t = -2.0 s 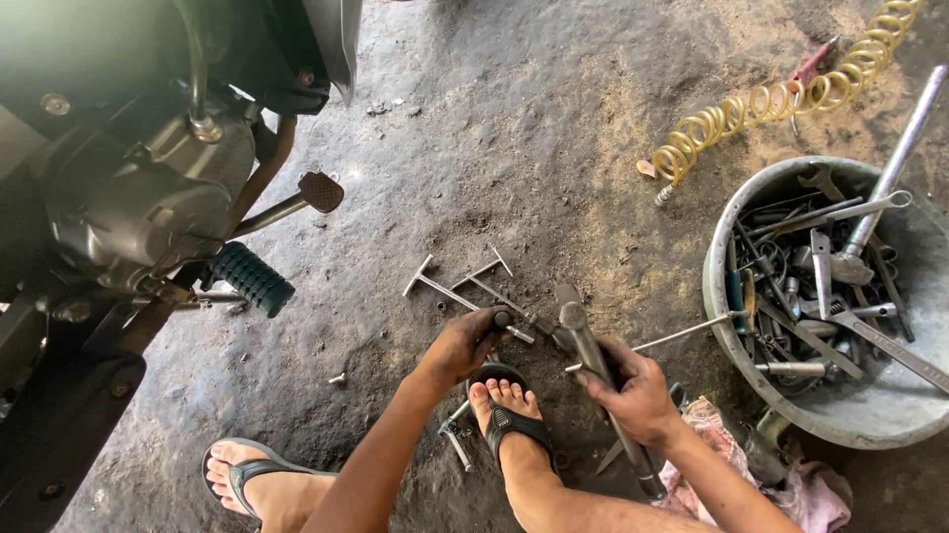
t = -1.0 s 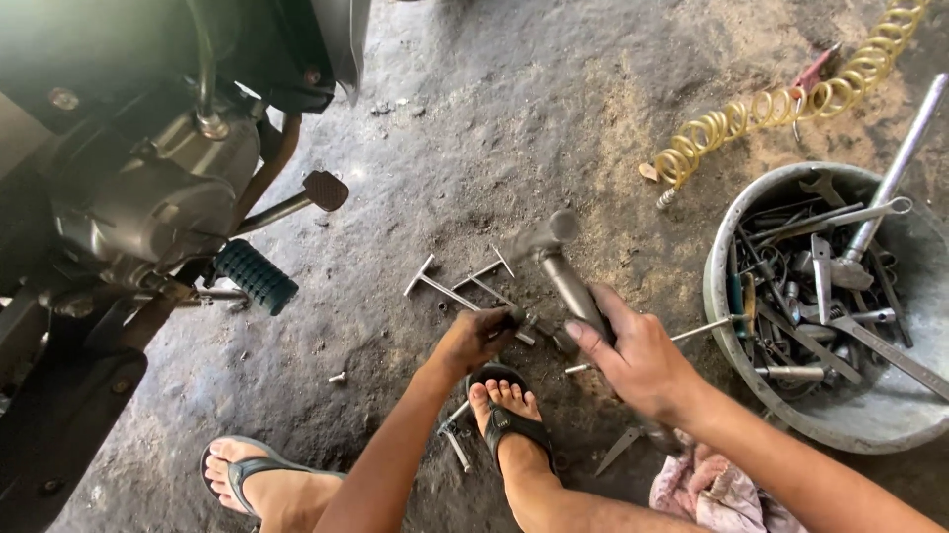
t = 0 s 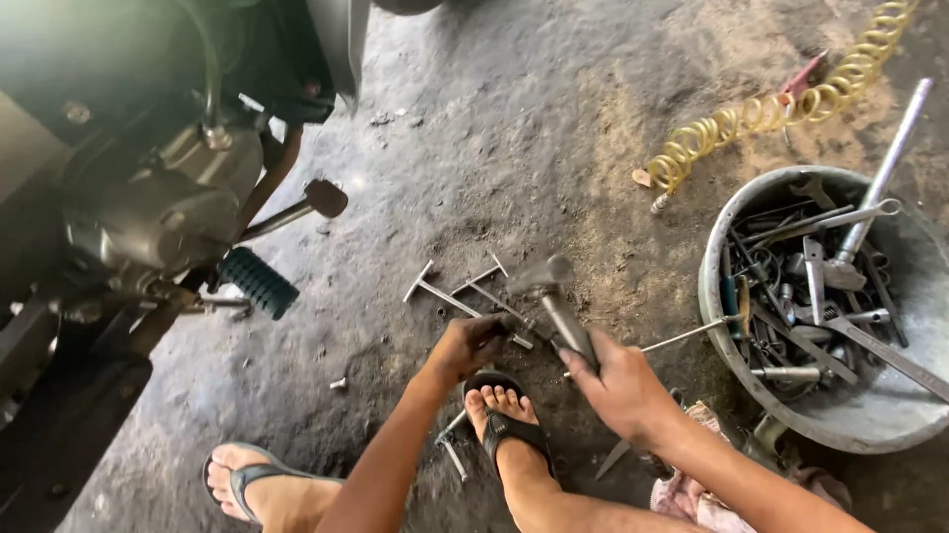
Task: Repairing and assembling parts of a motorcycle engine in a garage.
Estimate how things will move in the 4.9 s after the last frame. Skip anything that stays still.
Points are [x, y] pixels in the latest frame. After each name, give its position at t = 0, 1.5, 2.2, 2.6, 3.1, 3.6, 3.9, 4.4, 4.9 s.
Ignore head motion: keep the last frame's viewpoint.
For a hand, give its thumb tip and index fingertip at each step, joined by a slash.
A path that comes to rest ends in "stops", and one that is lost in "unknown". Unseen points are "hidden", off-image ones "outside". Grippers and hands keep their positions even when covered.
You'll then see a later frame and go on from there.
steel hammer: [572, 335] [549, 346] [669, 239] [564, 319] [566, 344] stops
curved kick-start lever: [451, 425] [451, 425] [451, 425] [451, 425] [451, 425] [444, 443] [318, 472] [29, 483] [37, 437]
short metal punch: [504, 324] [495, 322] [496, 324] [497, 334] [436, 406] [376, 478] stops
small metal sleeve: hidden hidden hidden hidden [479, 369] [474, 370] [373, 356] [161, 365] hidden
left hand: [499, 339]/[509, 322] [493, 340]/[503, 322] [494, 337]/[501, 317] [490, 346]/[498, 332] [433, 443]/[422, 416] [437, 454]/[426, 434] [353, 492]/[353, 475] [108, 484]/[131, 481] [97, 447]/[139, 407]
right hand: [564, 359]/[571, 350] [573, 340]/[583, 334] [591, 322]/[601, 329] [561, 344]/[576, 343] [540, 354]/[540, 339] [475, 374]/[472, 358] [394, 368]/[374, 344] [181, 371]/[184, 352] [203, 345]/[201, 339]

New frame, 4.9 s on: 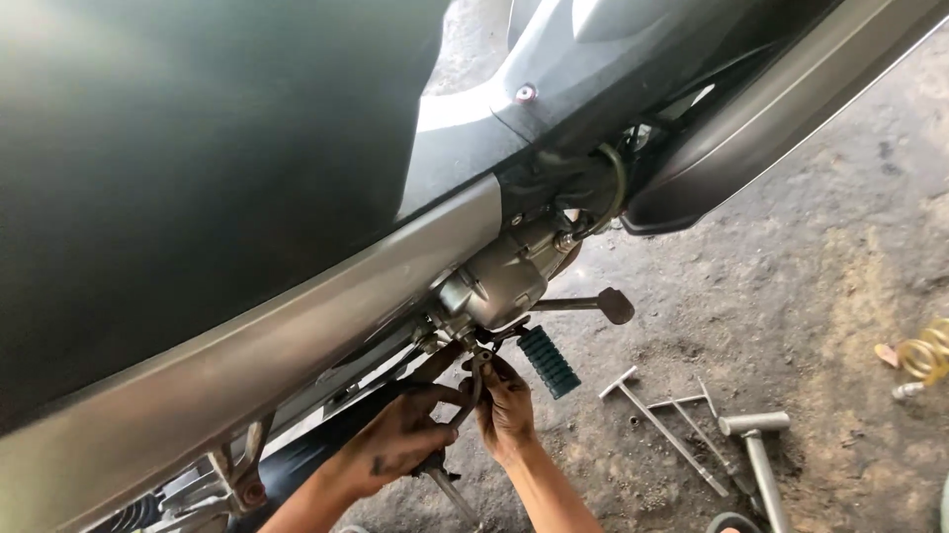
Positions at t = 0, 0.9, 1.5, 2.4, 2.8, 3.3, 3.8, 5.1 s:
steel hammer: [762, 469] [762, 469] [762, 469] [762, 469] [762, 469] [762, 486] [672, 443] [502, 404]
curved kick-start lever: [454, 420] [457, 423] [462, 419] [460, 411] [470, 407] [459, 401] [464, 412] [450, 413]
left hand: [455, 436]/[466, 409] [455, 438]/[453, 400] [455, 439]/[453, 406] [457, 412]/[453, 417] [452, 470]/[466, 469] [454, 391]/[456, 403] [463, 388]/[472, 396] [444, 406]/[446, 413]
right hand: [488, 366]/[480, 359] [485, 359]/[474, 354] [487, 361]/[475, 356] [487, 356]/[475, 352] [498, 352]/[490, 354] [725, 399]/[762, 411] [669, 399]/[665, 414] [471, 394]/[475, 399]

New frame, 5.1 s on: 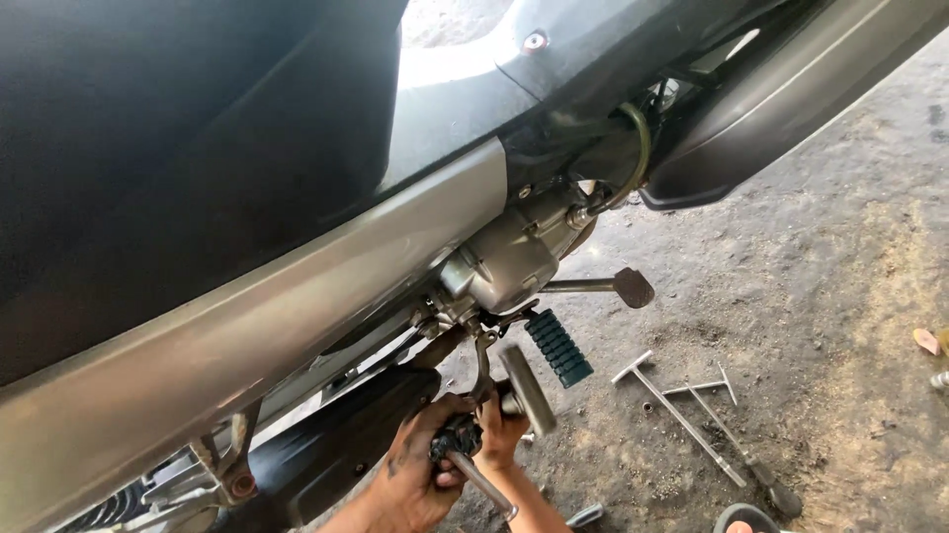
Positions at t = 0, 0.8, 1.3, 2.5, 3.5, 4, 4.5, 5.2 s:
steel hammer: [516, 397] [511, 390] [513, 384] [510, 380] [516, 393] [614, 413] stops
curved kick-start lever: [466, 415] [467, 415] [462, 411] [458, 407] [453, 411] [480, 452] [468, 414] [460, 413]
small silver bolt: [528, 437] [528, 437] [528, 437] [528, 437] [526, 431] [525, 429] [520, 381] hidden
left hand: [458, 405]/[461, 412] [457, 404]/[464, 411] [454, 398]/[456, 404] [447, 398]/[453, 401] [436, 386]/[449, 388] [504, 386]/[479, 355] [482, 434]/[456, 400] [475, 430]/[448, 405]
right hand: [484, 387]/[489, 391] [483, 388]/[492, 390] [485, 386]/[499, 377] [483, 383]/[491, 380] [495, 389]/[497, 399] [524, 415]/[531, 403] [520, 402]/[519, 397] [486, 333]/[485, 333]

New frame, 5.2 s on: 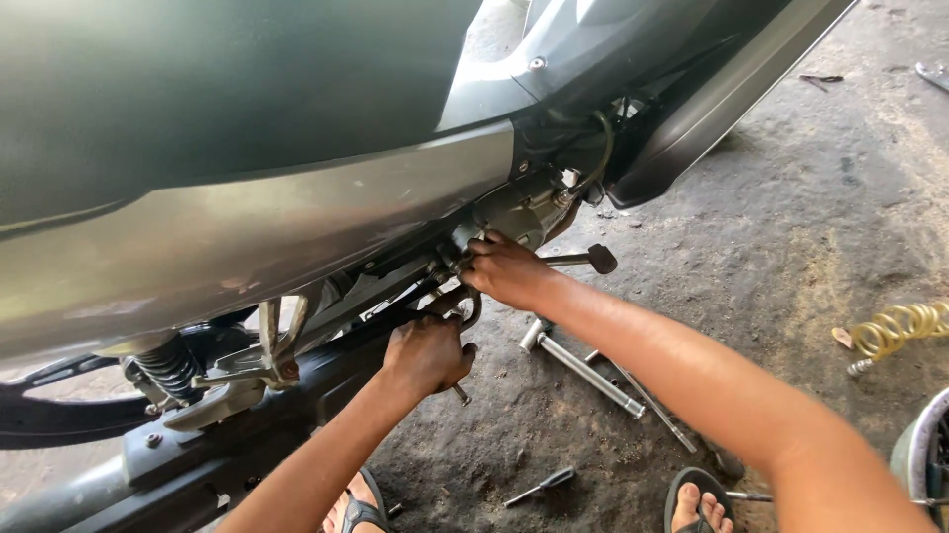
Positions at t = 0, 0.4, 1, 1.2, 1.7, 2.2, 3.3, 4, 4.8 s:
curved kick-start lever: [463, 327] [458, 326] [461, 325] [461, 324] [464, 322] [468, 319] [448, 329] [444, 332] hidden
left hand: [472, 349]/[450, 335] [470, 350]/[448, 337] [471, 351]/[449, 335] [472, 352]/[447, 339] [474, 351]/[453, 334] [472, 350]/[455, 327] [482, 329]/[461, 323] [476, 326]/[458, 317] [467, 317]/[459, 312]
right hand: [482, 281]/[481, 283] [482, 279]/[471, 277] [491, 279]/[475, 281] [477, 279]/[472, 274] [485, 279]/[475, 275] [485, 282]/[467, 274] [482, 280]/[464, 273] [480, 280]/[467, 277] [486, 413]/[434, 424]

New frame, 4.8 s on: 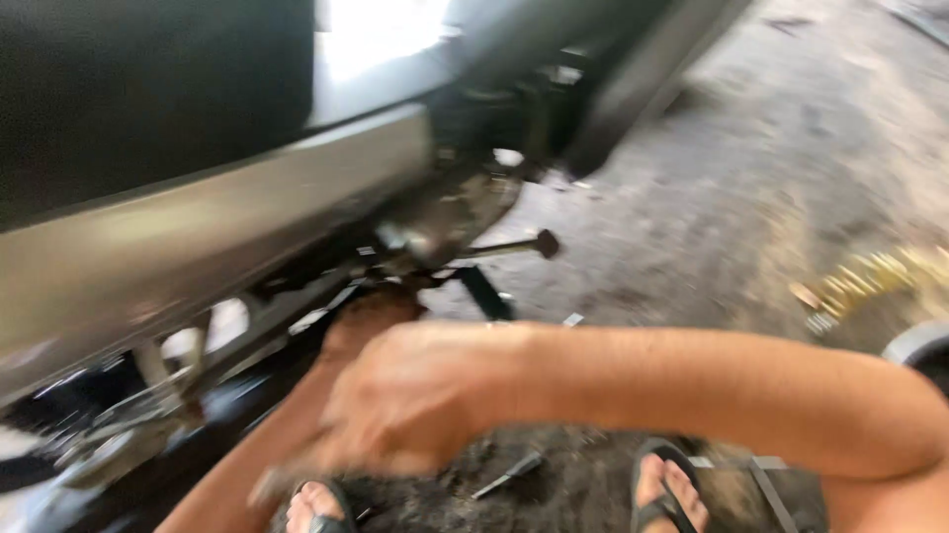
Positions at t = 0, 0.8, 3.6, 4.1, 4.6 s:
L-shaped socket wrench: hidden [943, 487] outside outside outside
left hand: [394, 318]/[386, 313] [619, 434]/[637, 437] unknown
right hand: [372, 453]/[305, 479] [665, 413]/[662, 401] [917, 469]/[938, 478] [864, 443]/[930, 449] [828, 451]/[881, 421]

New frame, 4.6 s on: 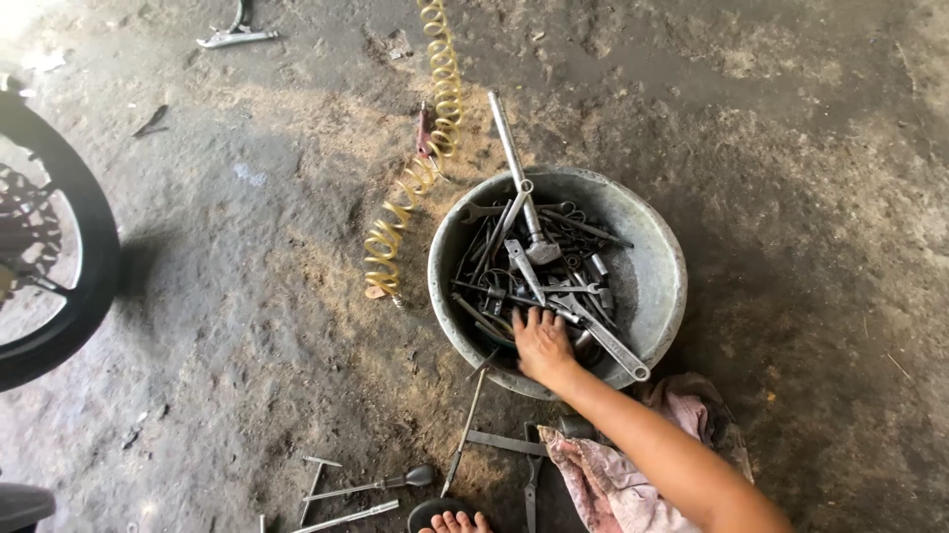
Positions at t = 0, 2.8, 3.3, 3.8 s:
combination spanner: hidden [508, 307] [521, 331] hidden
right hand: [521, 366]/[520, 309] [509, 321]/[509, 317] [534, 337]/[541, 329] [507, 385]/[520, 355]

